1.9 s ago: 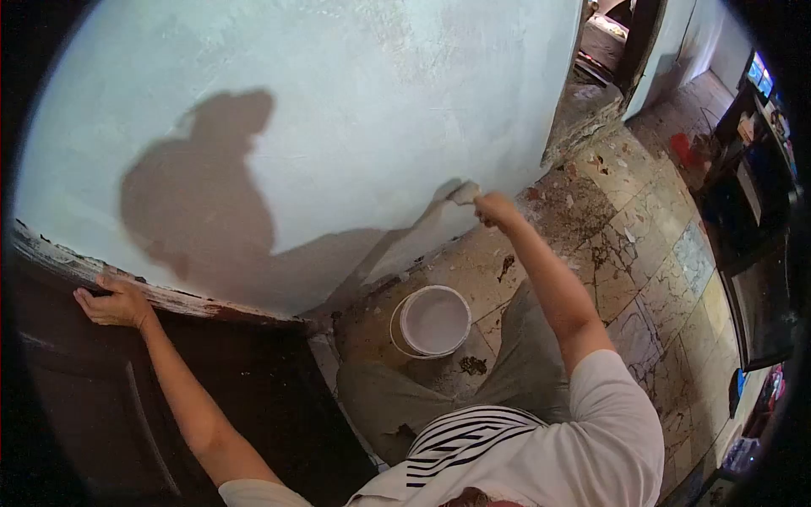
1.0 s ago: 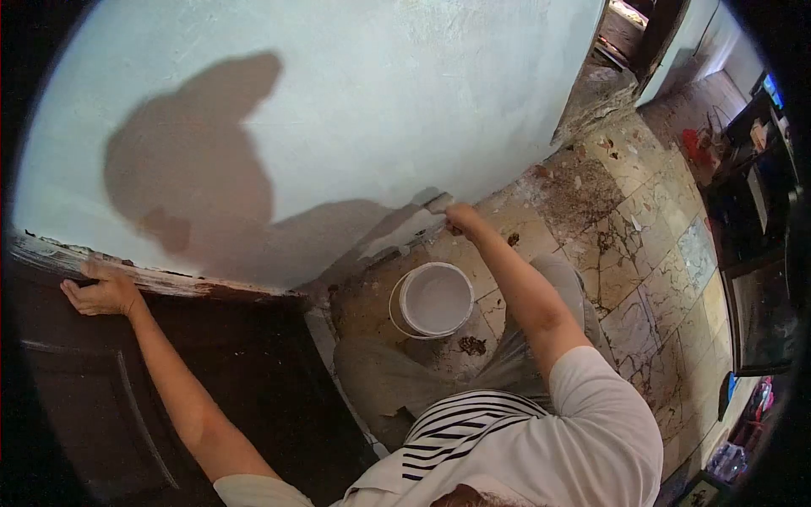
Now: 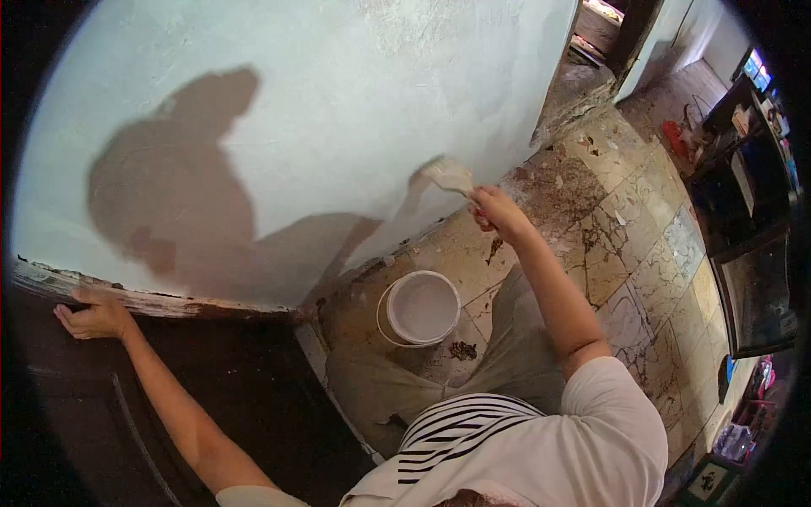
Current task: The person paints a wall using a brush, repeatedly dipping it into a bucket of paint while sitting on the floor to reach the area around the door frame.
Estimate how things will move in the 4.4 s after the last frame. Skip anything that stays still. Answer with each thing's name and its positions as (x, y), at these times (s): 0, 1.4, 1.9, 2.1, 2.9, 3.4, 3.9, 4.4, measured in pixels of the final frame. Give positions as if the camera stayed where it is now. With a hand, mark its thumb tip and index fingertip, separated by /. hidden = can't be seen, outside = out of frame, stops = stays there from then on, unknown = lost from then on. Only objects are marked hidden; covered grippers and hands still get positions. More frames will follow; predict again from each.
wide paintbrush with pale handle: (452, 177) (512, 110) (417, 296) (410, 303) (426, 298) (423, 307) (418, 263) (384, 256)
right hand: (471, 190)/(467, 197) (535, 131)/(526, 137) (440, 294)/(440, 290) (423, 303)/(426, 303) (436, 303)/(443, 303) (438, 308)/(446, 314) (434, 273)/(439, 273) (400, 255)/(403, 245)

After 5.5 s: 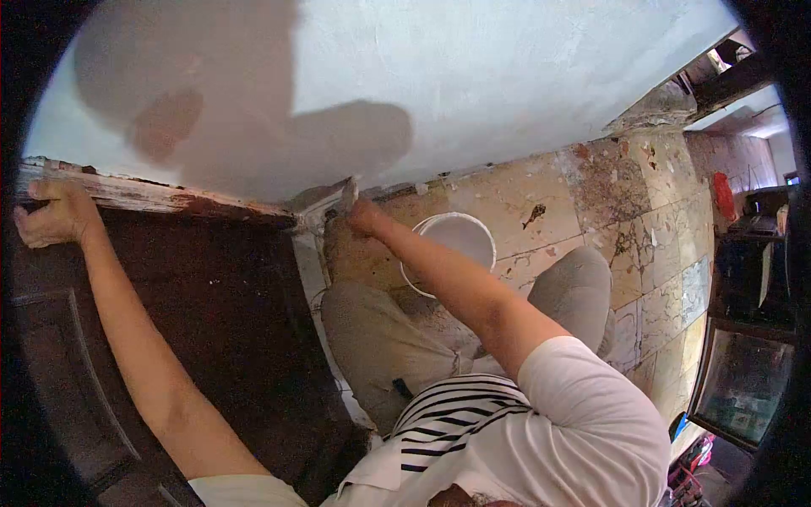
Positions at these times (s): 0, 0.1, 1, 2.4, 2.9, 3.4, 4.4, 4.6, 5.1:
wide paintbrush with pale handle: (351, 195) (353, 195) (427, 179) (313, 225) (502, 162) (379, 184) (473, 164) (438, 176) (547, 146)
right hand: (359, 223)/(360, 216) (370, 215)/(374, 208) (437, 194)/(442, 195) (331, 239)/(335, 235) (506, 175)/(508, 170) (396, 224)/(398, 214) (473, 188)/(479, 186) (460, 190)/(464, 184) (527, 165)/(527, 167)

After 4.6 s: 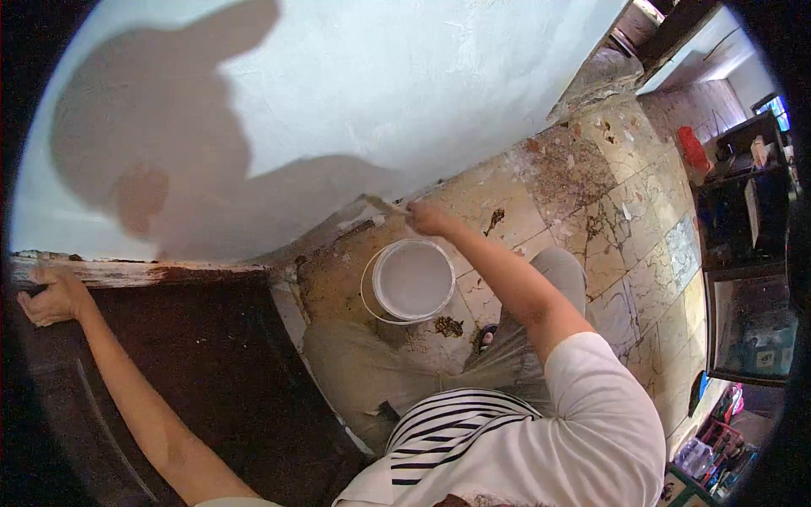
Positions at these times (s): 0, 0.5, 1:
wide paintbrush with pale handle: (385, 207) (489, 151) (309, 248)
right hand: (408, 215)/(413, 208) (473, 175)/(474, 177) (312, 280)/(314, 276)

